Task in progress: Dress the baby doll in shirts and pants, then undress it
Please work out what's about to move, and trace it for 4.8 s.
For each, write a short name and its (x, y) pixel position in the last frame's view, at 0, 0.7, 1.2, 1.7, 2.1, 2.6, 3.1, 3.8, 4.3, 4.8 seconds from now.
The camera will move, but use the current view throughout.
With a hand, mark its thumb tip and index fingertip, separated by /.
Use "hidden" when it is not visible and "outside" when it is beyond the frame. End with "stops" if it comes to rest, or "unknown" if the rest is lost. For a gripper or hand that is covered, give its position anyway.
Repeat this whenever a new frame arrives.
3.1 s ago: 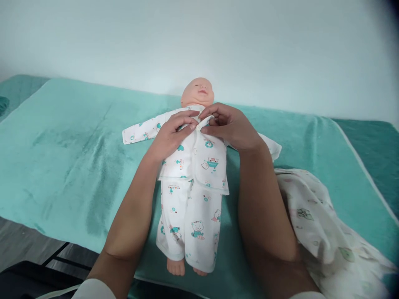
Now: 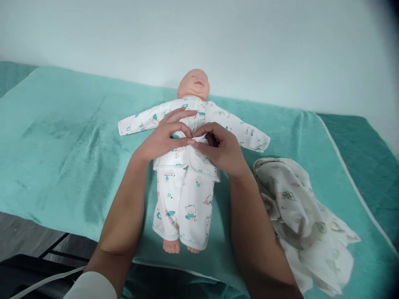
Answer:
white baby shirt with teal print: (190, 138) (189, 138) (189, 138) (214, 136) (225, 134) (219, 121) (249, 136) (223, 124) (229, 126) (159, 149)
left hand: (196, 140)/(190, 142) (197, 140)/(189, 142) (192, 128)/(180, 131) (143, 119)/(133, 117) (133, 124)/(122, 118) (150, 116)/(155, 107) (157, 119)/(163, 106) (159, 123)/(160, 108) (157, 123)/(156, 109) (155, 123)/(154, 112)
right hand: (191, 141)/(195, 137) (196, 138)/(199, 134) (200, 136)/(201, 133) (231, 119)/(231, 120) (239, 126)/(251, 114) (220, 130)/(213, 114) (220, 124)/(214, 108) (224, 123)/(220, 106) (166, 119)/(163, 111) (159, 122)/(159, 113)

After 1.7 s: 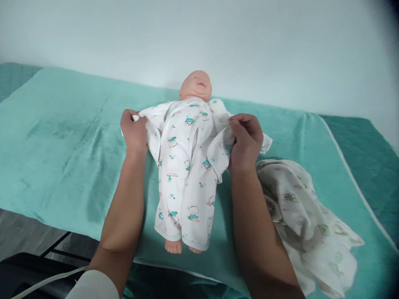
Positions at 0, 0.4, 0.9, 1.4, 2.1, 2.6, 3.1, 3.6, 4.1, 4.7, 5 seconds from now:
baby doll: (191, 137) (191, 137) (191, 137) (191, 137) (191, 137) (191, 141) (192, 141) (198, 141) (210, 136) (196, 138) (197, 137)
white baby shirt with teal print: (217, 137) (228, 135) (221, 123) (252, 137) (225, 125) (231, 127) (161, 150) (162, 147) (167, 146) (159, 142) (233, 141)
left hand: (146, 120)/(136, 118) (136, 125)/(125, 119) (153, 117)/(158, 108) (160, 119)/(166, 107) (161, 124)/(163, 108) (160, 124)/(158, 109) (157, 124)/(156, 112) (156, 127)/(155, 114) (154, 126)/(147, 121) (141, 121)/(143, 119) (145, 122)/(142, 101)
right hand: (234, 120)/(234, 122) (241, 127)/(253, 116) (223, 131)/(215, 115) (222, 125)/(216, 109) (226, 124)/(223, 108) (168, 120)/(166, 112) (162, 122)/(161, 114) (170, 116)/(164, 116) (185, 105)/(179, 106) (203, 109)/(195, 102) (237, 137)/(240, 125)

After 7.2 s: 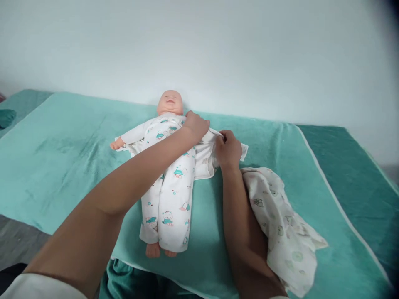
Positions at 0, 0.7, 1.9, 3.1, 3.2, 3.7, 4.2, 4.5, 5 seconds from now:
baby doll: (168, 145) (159, 144) (162, 153) stops
white baby pants with teal print: (168, 189) (168, 189) (160, 190) (158, 209) (158, 208) (161, 210) (160, 221) (156, 232) (158, 237)
left hand: (197, 131)/(202, 126) (185, 125)/(194, 120) (174, 137)/(170, 143) (148, 175)/(140, 176) (145, 171)/(139, 175) (150, 187)/(144, 181) (147, 198)/(141, 197) (151, 224)/(141, 214) (157, 264)/(145, 211)
right hand: (219, 138)/(216, 134) (227, 142)/(225, 136) (173, 153)/(178, 137) (187, 179)/(192, 182) (188, 177)/(193, 181) (180, 196)/(187, 185) (188, 206)/(192, 206) (173, 222)/(185, 218) (161, 266)/(181, 219)

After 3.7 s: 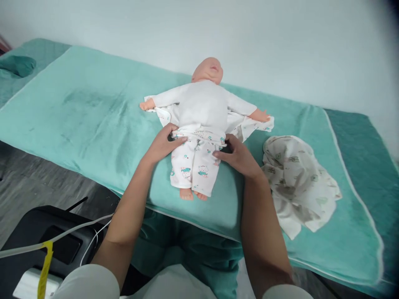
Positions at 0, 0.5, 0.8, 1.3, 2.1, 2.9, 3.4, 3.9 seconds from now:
white baby pants with teal print: (197, 158) (196, 166) (194, 171) (194, 173) (195, 190) (168, 229) (144, 271) hidden
left hand: (185, 140)/(178, 135) (179, 151)/(174, 149) (186, 169)/(174, 163) (186, 203)/(179, 160) (175, 191)/(182, 177) outside/(119, 243) unknown
right hand: (212, 151)/(217, 144) (218, 160)/(222, 160) (205, 170)/(215, 169) (193, 202)/(210, 170) (202, 205)/(205, 197) (208, 199)/(233, 177) outside/(230, 221) unknown

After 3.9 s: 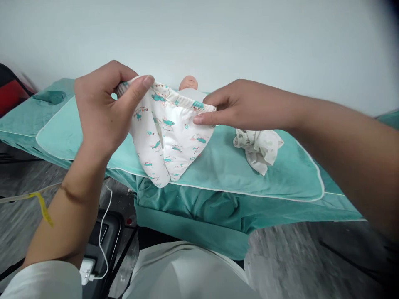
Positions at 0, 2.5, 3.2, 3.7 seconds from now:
baby doll: (189, 87) (142, 94) stops
white baby shirt with teal print: (214, 115) (214, 115) (187, 114) (214, 134)
white baby pants with teal print: (171, 129) (163, 145) (172, 147) (187, 130)
left hand: (151, 75)/(144, 89) (134, 101)/(132, 103) (176, 138)/(176, 137) (178, 116)/(176, 106)

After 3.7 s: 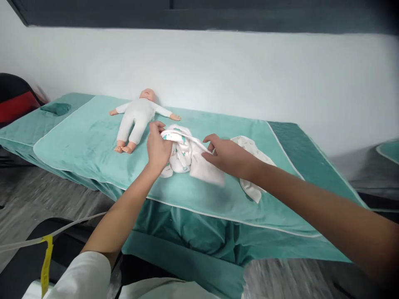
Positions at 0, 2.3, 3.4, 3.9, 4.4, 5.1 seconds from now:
white baby shirt with teal print: (199, 160) (81, 256) stops
white baby pants with teal print: (176, 151) (33, 290) hidden hidden hidden hidden
cream baby shirt with green print: (252, 154) (252, 154) (266, 157) (294, 144) (260, 97) (168, 146)
cream baby pants with green print: hidden (259, 185) (259, 185) (259, 185) (259, 185) (248, 162)
left hand: (169, 137)/(166, 128) (125, 290)/(138, 282) unknown
right hand: (202, 154)/(201, 145) (196, 239)/(188, 229) (281, 166)/(276, 160) (337, 99)/(329, 103) (350, 16)/(324, 51) (239, 160)/(233, 151)

